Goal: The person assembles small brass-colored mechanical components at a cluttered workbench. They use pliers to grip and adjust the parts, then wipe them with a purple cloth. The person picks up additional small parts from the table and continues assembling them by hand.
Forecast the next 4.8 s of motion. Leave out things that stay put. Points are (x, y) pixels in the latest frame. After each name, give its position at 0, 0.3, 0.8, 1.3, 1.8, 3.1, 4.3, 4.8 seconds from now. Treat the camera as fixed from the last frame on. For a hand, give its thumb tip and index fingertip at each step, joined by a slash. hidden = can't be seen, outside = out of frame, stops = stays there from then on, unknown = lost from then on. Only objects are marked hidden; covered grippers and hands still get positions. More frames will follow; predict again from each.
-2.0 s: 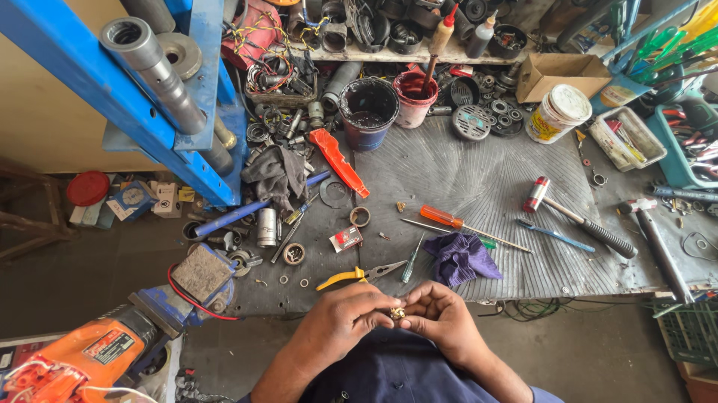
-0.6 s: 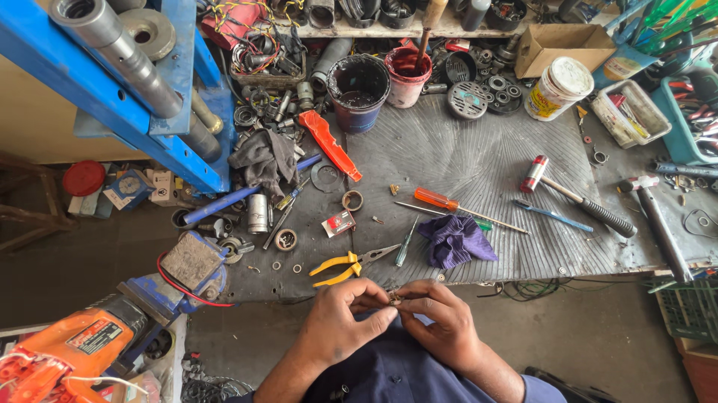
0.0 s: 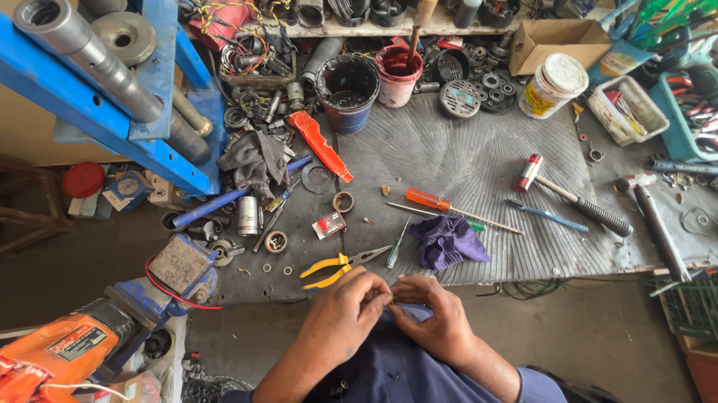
small brass brush holder: (392, 301) (403, 286) (438, 276) (458, 282) (462, 283) (477, 286) (481, 296) (481, 295)
left hand: (388, 298)/(381, 294) (400, 286)/(395, 282) (433, 274)/(429, 272) (456, 281)/(452, 280) (458, 281)/(458, 280) (466, 282)/(466, 281) (487, 304)/(471, 274) (491, 304)/(476, 280)
right hand: (395, 310)/(405, 278) (405, 298)/(412, 269) (438, 284)/(446, 263) (459, 288)/(465, 277) (467, 293)/(467, 282) (482, 295)/(487, 284) (487, 294)/(478, 292) (488, 291)/(477, 291)

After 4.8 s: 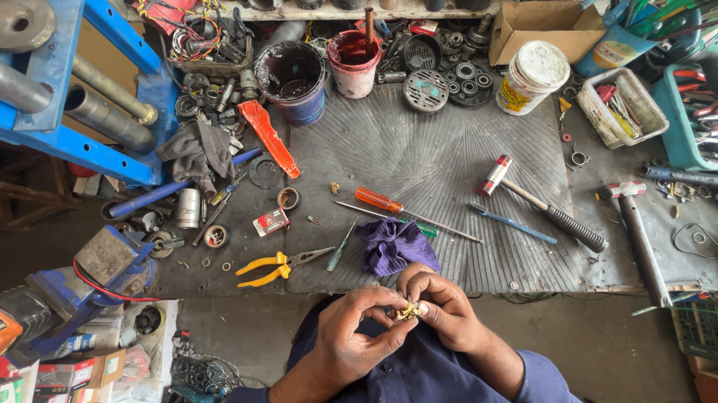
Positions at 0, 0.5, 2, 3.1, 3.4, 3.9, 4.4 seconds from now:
small brass brush holder: (408, 311) (409, 310) (414, 308) (414, 295) stops
left hand: (413, 323)/(395, 296) (411, 322)/(393, 285) (413, 322)/(395, 283) (404, 310)/(399, 300) stops
right hand: (420, 307)/(412, 304) (421, 311)/(417, 305) (425, 308)/(420, 303) (433, 308)/(409, 284) stops

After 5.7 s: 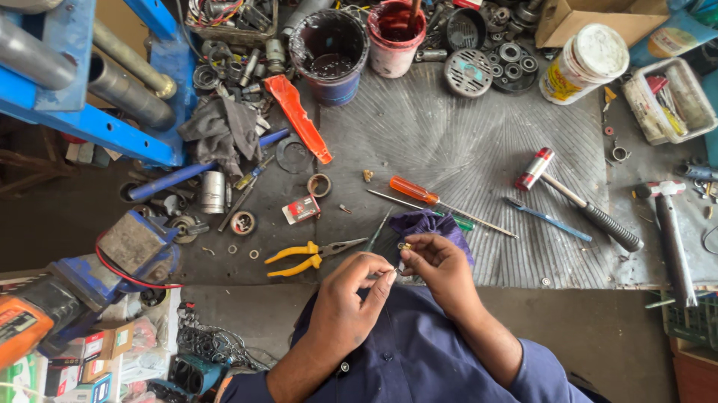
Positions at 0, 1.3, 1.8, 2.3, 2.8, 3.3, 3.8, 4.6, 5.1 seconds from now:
small brass brush holder: (404, 246) (346, 230) (346, 230) (346, 230) (346, 230) (364, 253) (382, 276) (420, 272) (419, 285)
tiny metal spring: (394, 270) hidden hidden hidden (331, 276) (328, 280) (372, 288) hidden hidden
left hand: (392, 276)/(388, 270) (336, 306)/(319, 312) (260, 274)/(249, 267) (332, 318)/(333, 291) (325, 285)/(329, 271) (324, 288)/(325, 278) (362, 296)/(362, 282) (410, 288)/(407, 274) (406, 293)/(411, 271)
right hand: (407, 253)/(407, 239) (350, 317)/(335, 298) (372, 328)/(360, 312) (358, 312)/(351, 298) (346, 250)/(356, 230) (360, 243)/(361, 228) (397, 275)/(388, 266) (418, 278)/(422, 261) (418, 293)/(423, 274)

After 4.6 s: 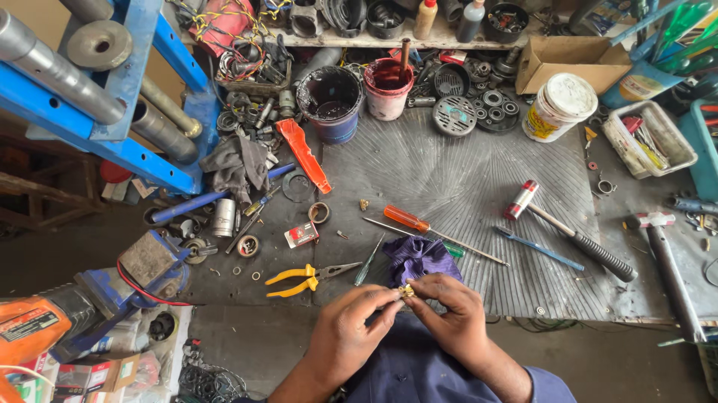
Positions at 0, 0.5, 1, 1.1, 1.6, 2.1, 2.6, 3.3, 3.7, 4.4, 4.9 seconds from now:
small brass brush holder: (406, 291) (406, 304) (404, 307) (404, 311) (416, 296) (439, 294) (446, 281) (433, 285) (437, 257) (432, 272) (423, 288)
small green tester screwdriver: (368, 263) (368, 263) (368, 263) (368, 263) (368, 263) (371, 259) (397, 314) (391, 317) (373, 257) (355, 258) (355, 258)
left hand: (396, 307)/(394, 292) (393, 313)/(399, 291) (396, 314)/(395, 298) (397, 317)/(396, 302) (381, 284)/(377, 274) (379, 263)/(370, 254) (407, 319)/(408, 303) (396, 317)/(396, 302) (380, 279)/(375, 262) (390, 271)/(396, 263) (416, 294)/(415, 282)
right hand: (408, 300)/(411, 283) (407, 315)/(411, 295) (405, 322)/(405, 305) (406, 324)/(405, 310) (419, 304)/(413, 299) (447, 302)/(432, 294) (452, 291)/(441, 281) (437, 293)/(428, 284) (442, 259)/(431, 263) (422, 285)/(432, 274) (427, 302)/(428, 287)

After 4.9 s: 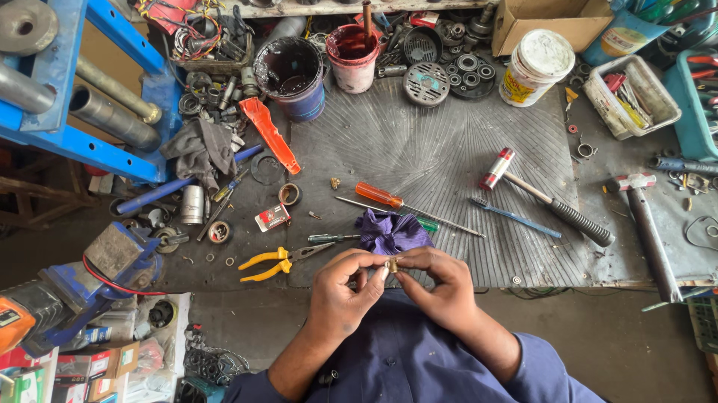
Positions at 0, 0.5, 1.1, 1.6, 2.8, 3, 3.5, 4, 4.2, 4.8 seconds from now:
small brass brush holder: (393, 264) (389, 268) (388, 273) (368, 288) (285, 319) (281, 316) (287, 319) (298, 313) (310, 308) (341, 284)
left hand: (385, 271)/(384, 259) (380, 277)/(376, 264) (381, 279)/(376, 273) (358, 295)/(357, 283) (280, 320)/(285, 314) (276, 327)/(280, 308) (286, 328)/(294, 313) (297, 317)/(306, 308) (305, 314)/(311, 301) (338, 293)/(340, 277)
right hand: (400, 278)/(400, 263) (399, 277)/(403, 262) (392, 282)/(389, 265) (376, 291)/(372, 280) (291, 331)/(285, 326) (279, 325)/(283, 325) (285, 335)/(275, 323) (297, 330)/(297, 308) (312, 323)/(314, 306) (352, 300)/(346, 277)

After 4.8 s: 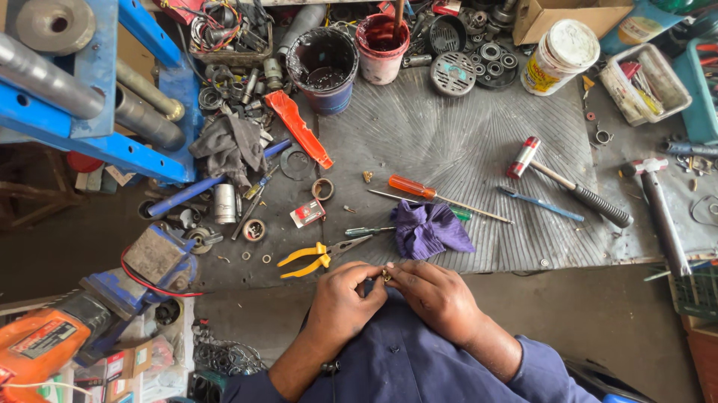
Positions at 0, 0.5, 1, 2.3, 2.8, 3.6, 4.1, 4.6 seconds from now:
small brass brush holder: (386, 275) (417, 269) (434, 274) (437, 257) (437, 261) (436, 265) (435, 265) (443, 295)
left hand: (383, 284)/(383, 268) (413, 272)/(413, 260) (424, 281)/(423, 277) (430, 274)/(427, 257) (433, 275)/(428, 255) (428, 276)/(424, 265) (436, 284)/(428, 271) (451, 318)/(449, 281)
right hand: (397, 289)/(392, 268) (423, 280)/(422, 262) (437, 273)/(429, 264) (446, 262)/(444, 253) (443, 269)/(445, 259) (441, 270)/(446, 263) (443, 268)/(441, 263) (451, 294)/(437, 254)

